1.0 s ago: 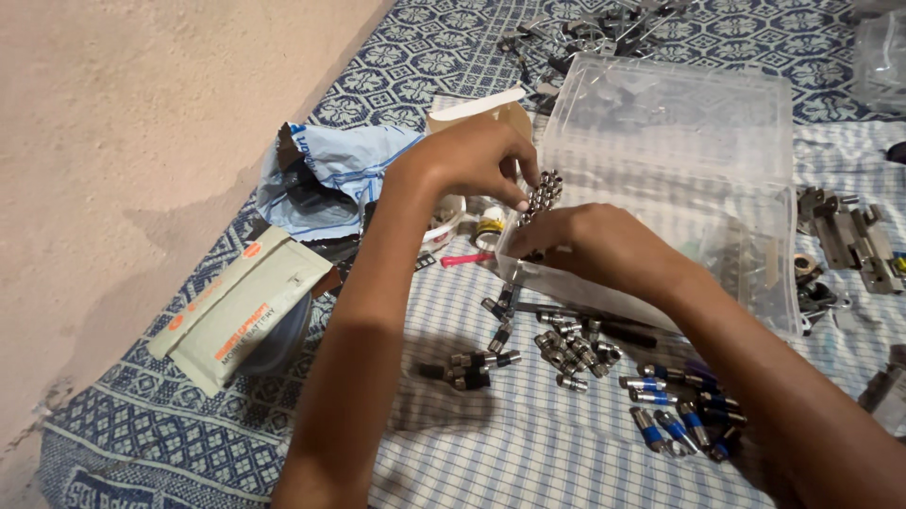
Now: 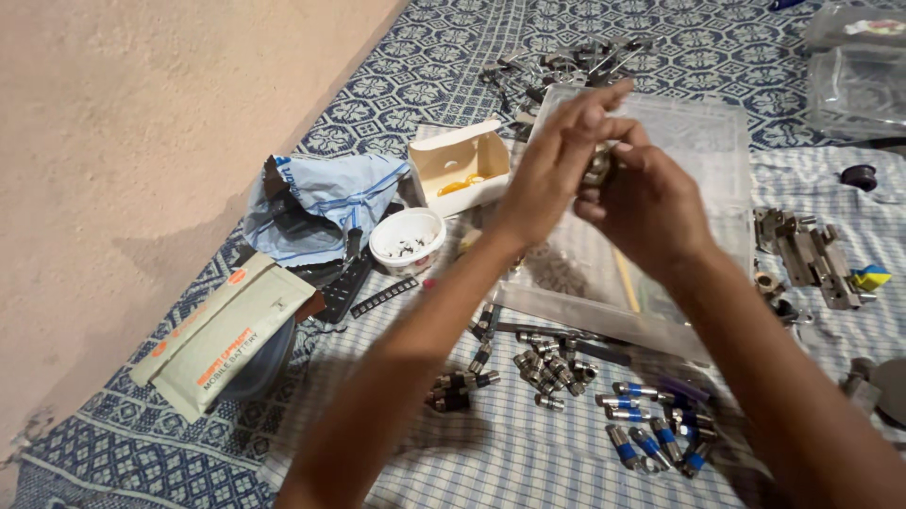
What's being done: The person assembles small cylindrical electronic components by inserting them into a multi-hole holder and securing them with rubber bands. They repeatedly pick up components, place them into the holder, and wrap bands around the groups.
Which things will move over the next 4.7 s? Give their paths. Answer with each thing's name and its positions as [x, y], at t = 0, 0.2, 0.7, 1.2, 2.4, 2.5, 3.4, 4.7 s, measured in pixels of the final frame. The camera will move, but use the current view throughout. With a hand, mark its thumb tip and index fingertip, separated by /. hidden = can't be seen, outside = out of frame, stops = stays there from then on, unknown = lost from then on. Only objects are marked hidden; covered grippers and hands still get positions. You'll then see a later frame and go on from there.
rubber-banded bundle of metal connectors: [597, 170] [597, 173] [595, 180] [607, 187] [616, 208] [609, 209] [534, 265] [497, 277]
left hand: [590, 113]/[627, 82] [590, 135]/[623, 104] [554, 131]/[631, 103] [582, 140]/[643, 105] [601, 158]/[639, 99] [597, 156]/[633, 99] [408, 56]/[478, 46] [439, 296]/[442, 284]
right hand: [612, 139]/[593, 139] [604, 149]/[591, 153] [639, 151]/[607, 162] [649, 160]/[610, 156] [655, 171]/[611, 124] [655, 169]/[607, 123] [539, 290]/[511, 258] [522, 299]/[512, 290]

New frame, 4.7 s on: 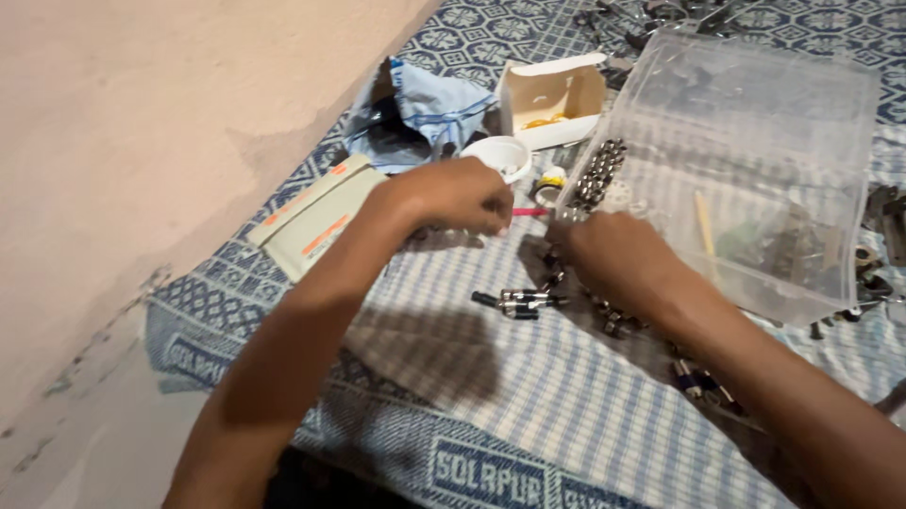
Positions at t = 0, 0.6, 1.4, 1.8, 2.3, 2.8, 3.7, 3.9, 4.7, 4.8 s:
bunch of black and silver connectors: [552, 269] [560, 272] [545, 281] [537, 282] [532, 289] [539, 294] [544, 277] [563, 252] [691, 192] [689, 189]
black and silver connector: [488, 300] [490, 287] [509, 255] [497, 254] [493, 250] [492, 256] [494, 239] [497, 231] [665, 181] [660, 186]
left hand: [499, 233]/[503, 224] [492, 300]/[495, 289] [498, 270]/[503, 260] [501, 279]/[510, 262] [503, 283]/[509, 270] [498, 292]/[504, 271] [497, 266]/[504, 260] [504, 258]/[509, 247] [641, 203]/[647, 185] [635, 205]/[640, 190]
right hand: [580, 250]/[570, 240] [573, 257]/[564, 247] [559, 279]/[538, 255] [553, 299]/[528, 263] [546, 310]/[524, 275] [545, 326]/[520, 293] [540, 300]/[516, 281] [552, 272]/[536, 255] [691, 210]/[673, 199] [688, 211]/[672, 197]

